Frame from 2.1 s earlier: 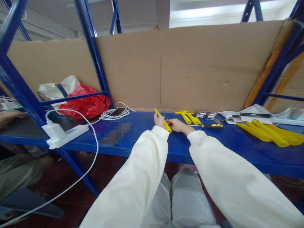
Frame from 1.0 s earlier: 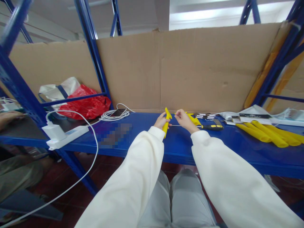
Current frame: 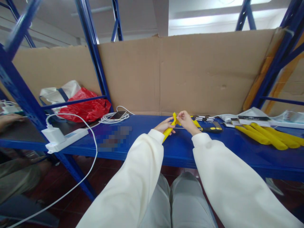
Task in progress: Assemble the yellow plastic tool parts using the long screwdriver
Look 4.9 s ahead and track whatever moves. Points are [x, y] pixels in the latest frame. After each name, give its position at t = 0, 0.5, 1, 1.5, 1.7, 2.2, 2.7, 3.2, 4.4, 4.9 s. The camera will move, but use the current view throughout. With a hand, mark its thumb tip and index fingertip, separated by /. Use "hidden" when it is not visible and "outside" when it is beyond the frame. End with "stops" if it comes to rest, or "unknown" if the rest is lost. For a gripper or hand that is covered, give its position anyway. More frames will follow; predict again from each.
yellow T-shaped plastic tool: [171, 126] [172, 126] [172, 125] [167, 125] [166, 126] [164, 126] [164, 125] [164, 126] [168, 126] [169, 126]
long black and yellow screwdriver: [203, 129] [203, 129] [203, 129] [203, 129] [203, 129] [200, 124] [208, 117] [207, 118] [210, 115] [211, 115]
left hand: [177, 126]/[175, 116] [177, 126]/[177, 115] [178, 124]/[177, 113] [171, 123]/[167, 114] [169, 123]/[164, 115] [167, 124]/[163, 116] [168, 124]/[163, 116] [168, 124]/[163, 116] [172, 125]/[170, 117] [174, 124]/[171, 116]
right hand: [174, 117]/[179, 115] [174, 115]/[178, 115] [174, 115]/[177, 117] [193, 118]/[194, 121] [202, 130]/[205, 129] [203, 125]/[208, 125] [219, 108]/[222, 113] [215, 110]/[218, 114] [223, 109]/[223, 112] [225, 110]/[225, 112]

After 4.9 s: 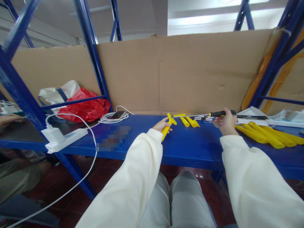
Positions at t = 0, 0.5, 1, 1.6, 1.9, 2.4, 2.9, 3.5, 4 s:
long black and yellow screwdriver: [209, 115] [208, 114] [204, 114] [200, 114] [198, 112] stops
left hand: [173, 124]/[170, 116] [172, 124]/[169, 116] [170, 124]/[167, 116] [167, 124]/[163, 115] stops

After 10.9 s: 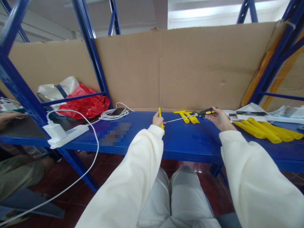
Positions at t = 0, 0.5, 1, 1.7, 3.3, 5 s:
yellow T-shaped plastic tool: [161, 121] [164, 121] [166, 123] stops
long black and yellow screwdriver: [196, 115] [198, 121] hidden hidden [199, 122] [199, 122]
left hand: [164, 119]/[158, 110] [167, 121]/[163, 111] [169, 123]/[166, 115] [172, 124]/[166, 116] [166, 121]/[166, 116] [170, 123]/[168, 121]
right hand: [208, 105]/[212, 108] [209, 114]/[209, 116] unknown

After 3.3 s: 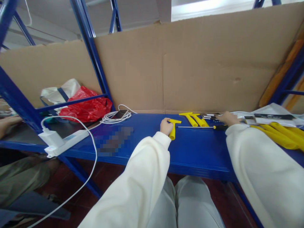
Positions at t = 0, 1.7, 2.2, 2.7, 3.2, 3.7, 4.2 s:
yellow T-shaped plastic tool: [173, 129] [173, 127] [171, 125] [170, 122] [168, 120] [184, 126] [191, 132]
black and white packaging card: hidden [217, 99] [200, 109] [188, 115] [183, 117] [181, 118] [184, 114]
left hand: [171, 125]/[171, 119] [176, 127]/[174, 125] unknown
right hand: [214, 116]/[221, 115] [218, 106]/[219, 105] [205, 112]/[209, 112] [193, 114]/[197, 115] [188, 120]/[191, 119] [186, 122]/[192, 121] [187, 117]/[195, 118]

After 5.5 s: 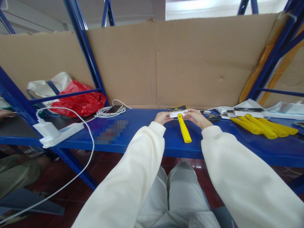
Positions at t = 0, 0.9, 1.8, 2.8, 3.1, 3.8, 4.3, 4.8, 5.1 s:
yellow T-shaped plastic tool: [183, 127] [185, 124] [189, 126] [258, 117] [256, 118] [264, 121] stops
black and white packaging card: [177, 111] [175, 110] [174, 112] [251, 108] stops
yellow T-shaped plastic tool: [181, 112] [181, 112] [181, 112] [181, 112] [181, 112] [181, 112] [179, 113] [176, 114] [175, 115]
left hand: [173, 111]/[170, 110] [173, 114]/[170, 111] [171, 113]/[171, 112] [171, 115]/[171, 114] [171, 115]/[171, 114] [172, 115]/[172, 113] [172, 114]/[172, 113] [172, 114]/[174, 114] [173, 113]/[174, 114]
right hand: [180, 114]/[185, 110] [179, 115]/[184, 112] [179, 121]/[174, 117] [251, 115]/[246, 114] [247, 114]/[244, 113] [187, 117]/[183, 116] [183, 116]/[179, 114] [176, 114]/[172, 112] [174, 116]/[170, 115]

